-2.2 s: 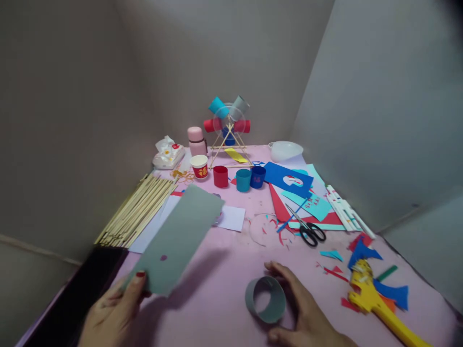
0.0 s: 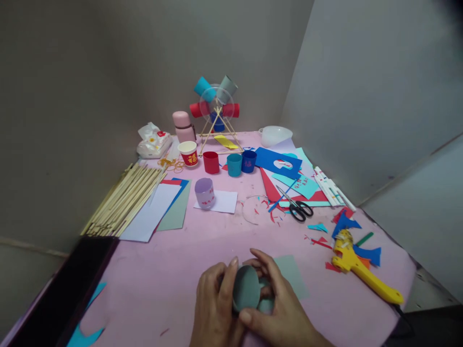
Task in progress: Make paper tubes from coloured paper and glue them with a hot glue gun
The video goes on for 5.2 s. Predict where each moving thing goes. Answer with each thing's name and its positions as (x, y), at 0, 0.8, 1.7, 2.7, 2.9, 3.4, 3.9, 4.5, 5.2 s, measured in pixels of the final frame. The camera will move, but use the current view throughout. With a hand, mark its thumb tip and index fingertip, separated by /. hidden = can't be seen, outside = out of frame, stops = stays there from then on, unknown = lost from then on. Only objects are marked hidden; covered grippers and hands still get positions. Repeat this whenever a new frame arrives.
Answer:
grey-green paper strip: (271, 285) (271, 285) (271, 285) (257, 290) (259, 288) (262, 287) (261, 286) (267, 284) (266, 281)
grey-green paper tube: (248, 290) (246, 287) (241, 285) (236, 293) (236, 293) (238, 289) (236, 291) (234, 289) (237, 285)
left hand: (240, 296)/(235, 264) (242, 310)/(234, 271) (242, 314)/(228, 265) (219, 316)/(223, 266) (218, 309)/(228, 263) (238, 310)/(230, 254) (227, 308)/(226, 260) (227, 310)/(234, 264) (229, 304)/(235, 260)
right hand: (242, 318)/(249, 254) (256, 261)/(252, 253) (253, 291)/(244, 269) (271, 326)/(262, 261) (279, 306)/(268, 261) (281, 310)/(269, 261) (283, 298)/(275, 258) (291, 305)/(281, 264) (296, 297)/(283, 263)

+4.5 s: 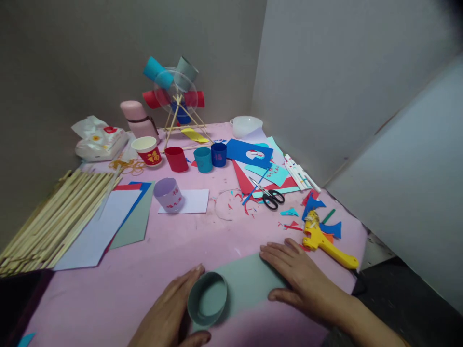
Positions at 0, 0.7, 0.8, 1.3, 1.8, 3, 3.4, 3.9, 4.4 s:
grey-green paper strip: (243, 284) (243, 281) (245, 277) (246, 273) (252, 263) stops
grey-green paper tube: (208, 299) (211, 293) (214, 287) (225, 276) (225, 274) (218, 282) (220, 283) hidden hidden
left hand: (202, 323)/(205, 272) (205, 315)/(207, 267) (210, 309)/(211, 263) (219, 315)/(202, 241) (231, 306)/(225, 226) (224, 311)/(225, 240) (217, 327)/(226, 248) (237, 305)/(241, 251) (239, 302)/(249, 260)
right hand: (269, 299)/(257, 259) (274, 288)/(259, 257) (275, 280)/(262, 252) (251, 308)/(239, 267) (248, 299)/(236, 268) (227, 307)/(216, 291) (228, 326)/(219, 294) (228, 331)/(213, 288) (252, 294)/(250, 256)

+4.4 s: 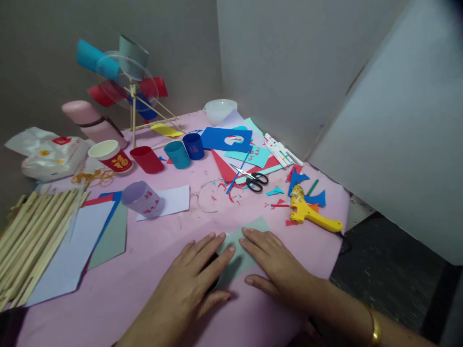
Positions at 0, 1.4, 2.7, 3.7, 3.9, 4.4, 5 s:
grey-green paper tube: hidden (212, 278) (210, 287) (208, 280) (207, 280) (198, 282) (201, 280)
left hand: (230, 293)/(235, 250) (211, 317)/(199, 238) (208, 315)/(198, 247) (213, 301)/(196, 242) (202, 305)/(185, 239) (199, 308)/(192, 253) (198, 300)/(197, 255)
right hand: (245, 281)/(239, 245) (241, 310)/(224, 286) (207, 298)/(186, 272) (204, 304)/(184, 270) (204, 301)/(186, 271) (202, 301)/(187, 260) (194, 309)/(195, 276)

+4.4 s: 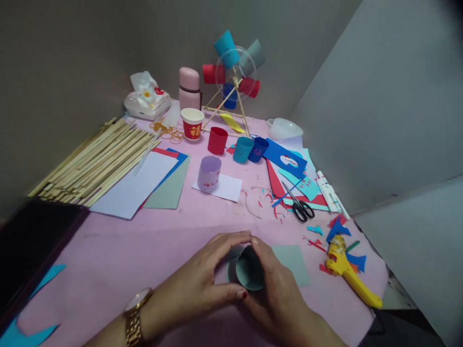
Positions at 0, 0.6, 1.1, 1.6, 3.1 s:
grey-green paper tube: (248, 269) (249, 269) (250, 268) (252, 266) (255, 262)
left hand: (249, 296)/(253, 240) (250, 287)/(253, 244) (247, 280)/(248, 272) (241, 275)/(251, 274) (251, 282)/(264, 263)
right hand: (245, 290)/(255, 244) (239, 293)/(247, 263) (240, 294)/(247, 263) (235, 298)/(247, 256) (245, 293)/(253, 242)

